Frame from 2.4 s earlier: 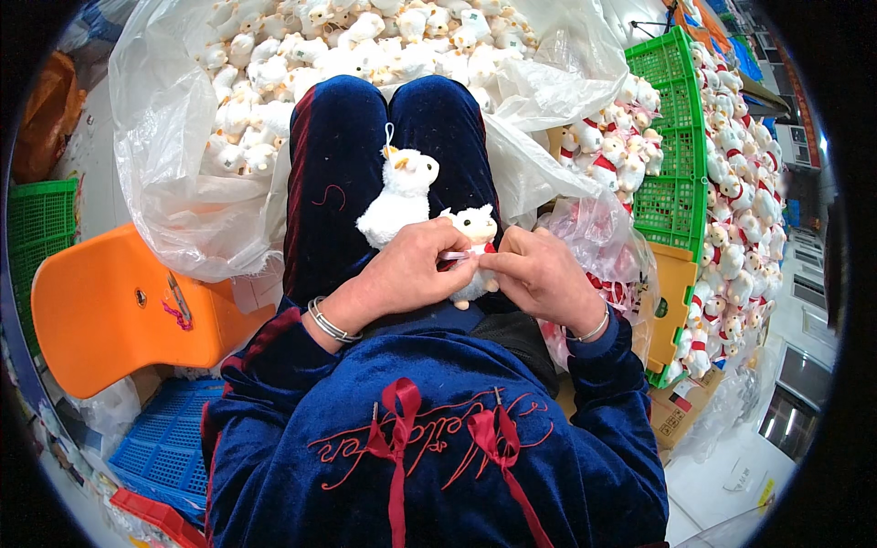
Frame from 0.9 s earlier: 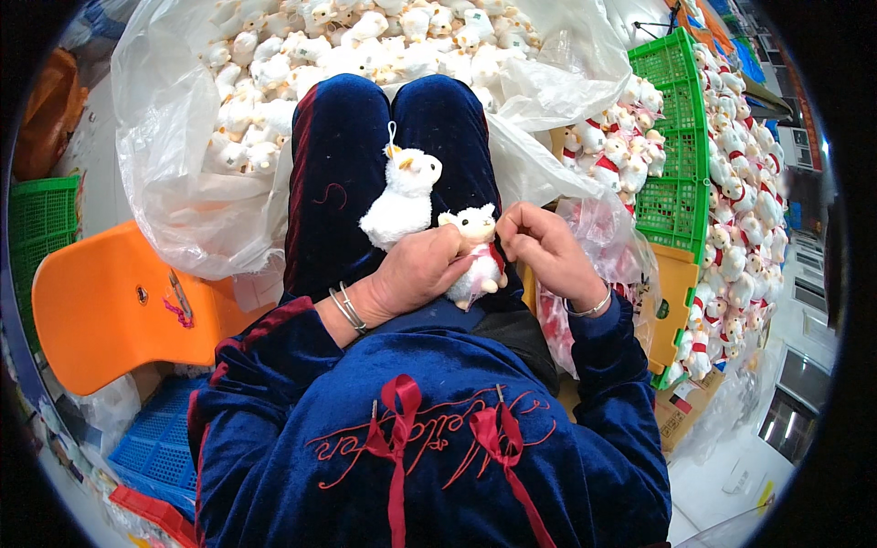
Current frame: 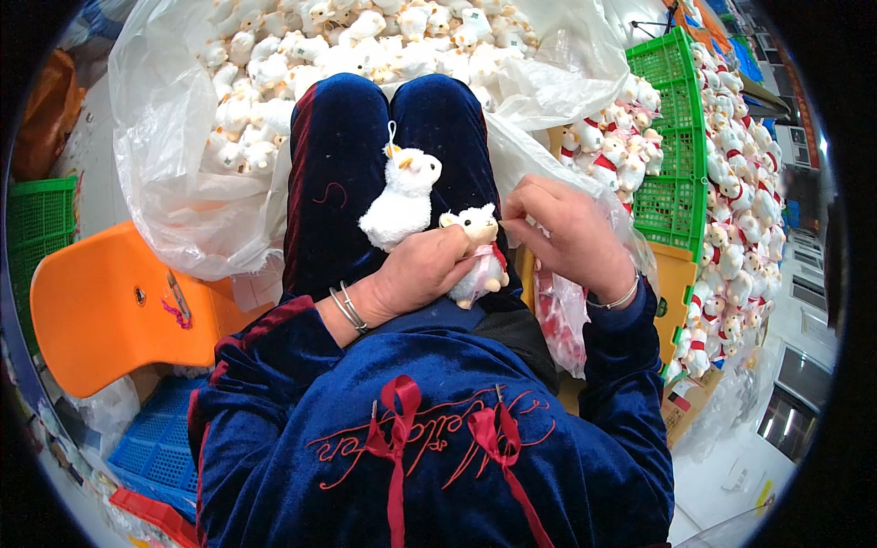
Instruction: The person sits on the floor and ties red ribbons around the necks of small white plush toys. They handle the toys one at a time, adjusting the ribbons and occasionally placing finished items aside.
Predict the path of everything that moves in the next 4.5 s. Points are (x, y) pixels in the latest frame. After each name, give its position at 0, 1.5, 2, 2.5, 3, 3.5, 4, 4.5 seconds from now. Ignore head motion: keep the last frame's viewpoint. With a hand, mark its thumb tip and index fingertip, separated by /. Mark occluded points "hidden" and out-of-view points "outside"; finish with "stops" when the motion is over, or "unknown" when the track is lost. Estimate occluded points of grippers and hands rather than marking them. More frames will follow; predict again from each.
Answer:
left hand: (476, 261)/(465, 254) (475, 258)/(466, 249) (477, 261)/(470, 249) (479, 261)/(470, 250) (479, 261)/(472, 253) (480, 257)/(471, 247) (461, 263)/(448, 259) (468, 267)/(466, 261)
right hand: (509, 225)/(515, 217) (495, 253)/(486, 241) (499, 249)/(497, 246) (507, 253)/(512, 244) (517, 227)/(510, 231) (488, 240)/(498, 249) (497, 244)/(522, 253) (498, 244)/(527, 257)

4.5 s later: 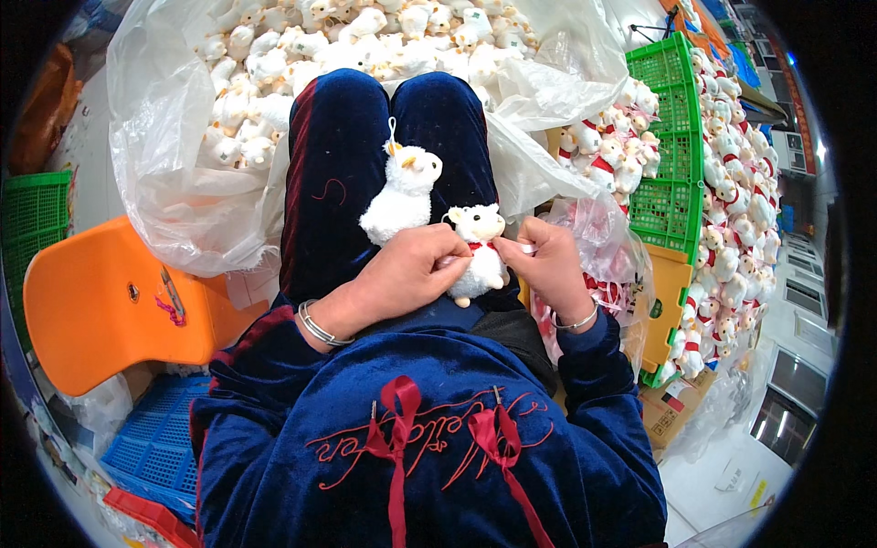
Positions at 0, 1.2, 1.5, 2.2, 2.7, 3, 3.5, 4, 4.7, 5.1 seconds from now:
left hand: (466, 265)/(464, 260) (451, 241)/(460, 251) (469, 251)/(474, 246) (442, 211)/(466, 248) (437, 211)/(464, 234) (472, 254)/(489, 226) (444, 272)/(442, 260) (466, 253)/(459, 265) (446, 262)/(445, 257) (450, 237)/(434, 247)
right hand: (495, 243)/(525, 256) (465, 249)/(477, 240) (490, 241)/(495, 236) (491, 241)/(496, 242) (491, 244)/(496, 243) (485, 249)/(485, 248) (503, 233)/(493, 242) (493, 242)/(491, 245) (497, 234)/(506, 242) (483, 242)/(514, 255)

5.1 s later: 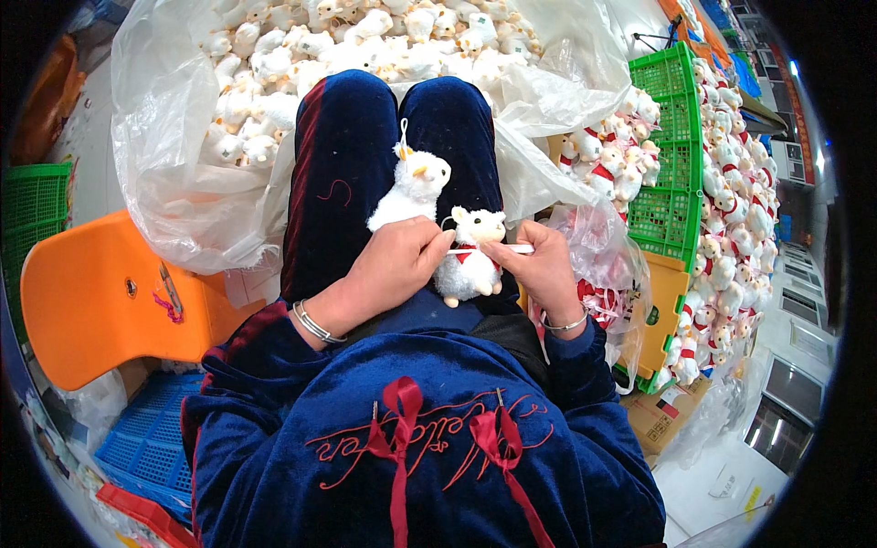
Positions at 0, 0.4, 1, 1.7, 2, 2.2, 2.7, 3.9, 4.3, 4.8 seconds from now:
small white plush sheep: (471, 256) (474, 256) (476, 256) (470, 253) (469, 254) (468, 251) (482, 245) (449, 263) stops
red bib with pale pink ribbon ties: (473, 251) (470, 253) (476, 252) (480, 251) (479, 251) (477, 247) (496, 231) (470, 242) (466, 240) (470, 256)
left hand: (452, 241)/(436, 250) (457, 232)/(455, 270) (468, 260)/(458, 272) (473, 256)/(474, 261) (477, 251)/(472, 254) (474, 250)/(469, 252) (490, 245)/(498, 236) (456, 250)/(454, 250) stops
right hand: (484, 246)/(514, 260) (487, 249)/(520, 262) (491, 246)/(514, 258) (478, 250)/(486, 247) (483, 251)/(483, 251) (483, 245)/(483, 248) (498, 230)/(499, 238) (485, 227)/(476, 244) (478, 220)/(481, 225) (474, 258)/(474, 256)

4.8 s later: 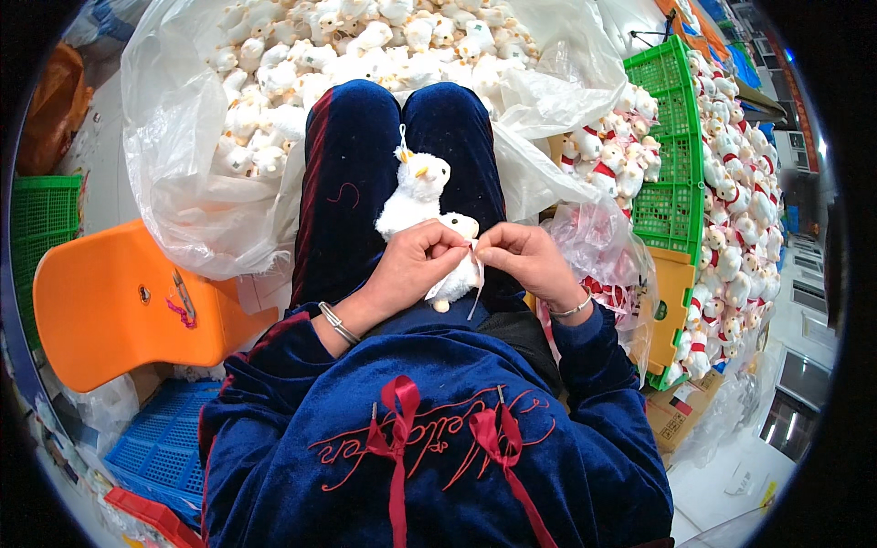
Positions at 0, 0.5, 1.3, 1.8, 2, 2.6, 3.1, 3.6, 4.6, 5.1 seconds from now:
right hand: (478, 257)/(478, 255) (480, 259)/(480, 260) (478, 244)/(481, 242) (477, 234)/(486, 238) (478, 236)/(489, 239) (479, 245)/(477, 246) (477, 251)/(481, 243) (475, 256)/(477, 246) (470, 259)/(475, 250) (468, 256)/(473, 246)

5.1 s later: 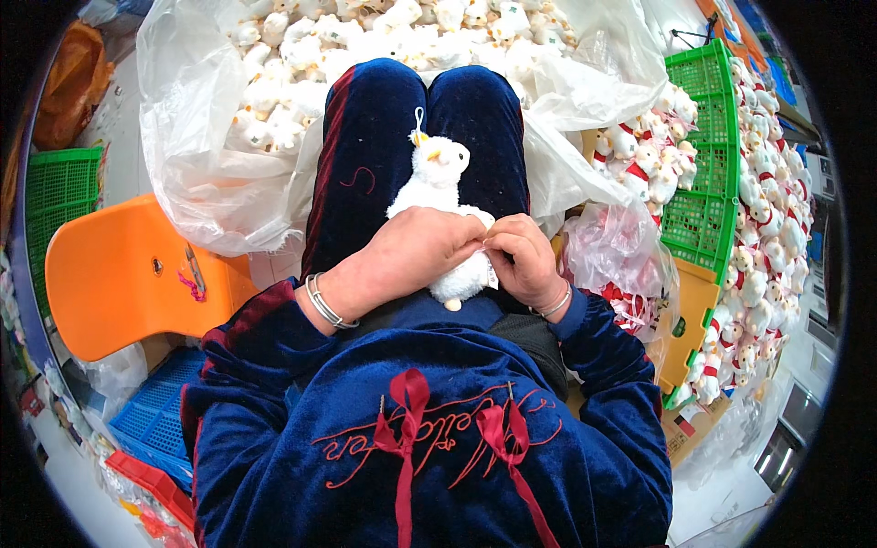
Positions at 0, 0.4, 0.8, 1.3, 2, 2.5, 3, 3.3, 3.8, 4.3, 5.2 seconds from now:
red bib with pale pink ribbon ties: (488, 256) (489, 259) (491, 256) (491, 250) (488, 242) (492, 246) (493, 241) (475, 243) (474, 243) (475, 244) (484, 249)
left hand: (476, 248)/(474, 240) (471, 250)/(464, 242) (478, 247)/(468, 241) (476, 247)/(466, 241) (464, 242)/(453, 240) (467, 247)/(458, 241) (466, 235)/(450, 246) (463, 233)/(455, 242) (467, 233)/(457, 241) (461, 247)/(468, 229) (462, 237)/(458, 245)
right hand: (484, 251)/(490, 242) (486, 251)/(492, 242) (486, 248)/(493, 236) (494, 248)/(496, 238) (496, 257)/(497, 256) (509, 271)/(527, 263) (506, 229)/(504, 230) (492, 233)/(494, 238) (495, 243)/(499, 239) (498, 255)/(502, 247) (512, 251)/(509, 258)

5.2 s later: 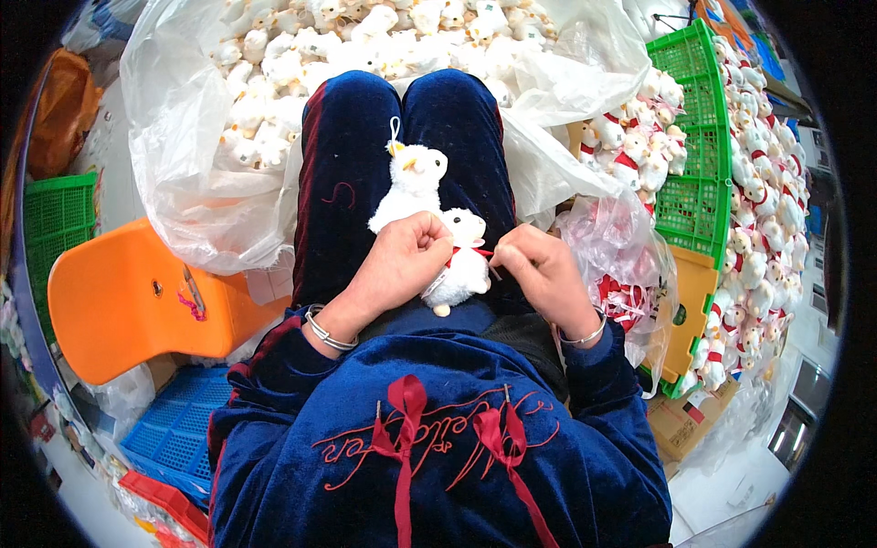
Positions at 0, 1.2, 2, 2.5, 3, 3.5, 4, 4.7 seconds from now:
small white plush sheep: (459, 260) (458, 259) (457, 260) (457, 258) (457, 259) (460, 259) (476, 198) (425, 104)
red bib with pale pink ribbon ties: (471, 252) (464, 245) (455, 250) (456, 248) (455, 246) (464, 248) (479, 217) (429, 110)
left hand: (448, 242)/(446, 250) (452, 244)/(450, 244) (442, 238)/(443, 248) (449, 242)/(443, 259) (444, 233)/(444, 252) (462, 261)/(447, 264) (472, 225)/(448, 194) (419, 121)/(402, 110)
right hand: (499, 253)/(497, 260) (475, 249)/(475, 250) (473, 247)/(474, 246) (473, 244)/(475, 246) (479, 238)/(474, 241) (480, 247)/(482, 249) (503, 223)/(510, 201) (446, 103)/(442, 104)

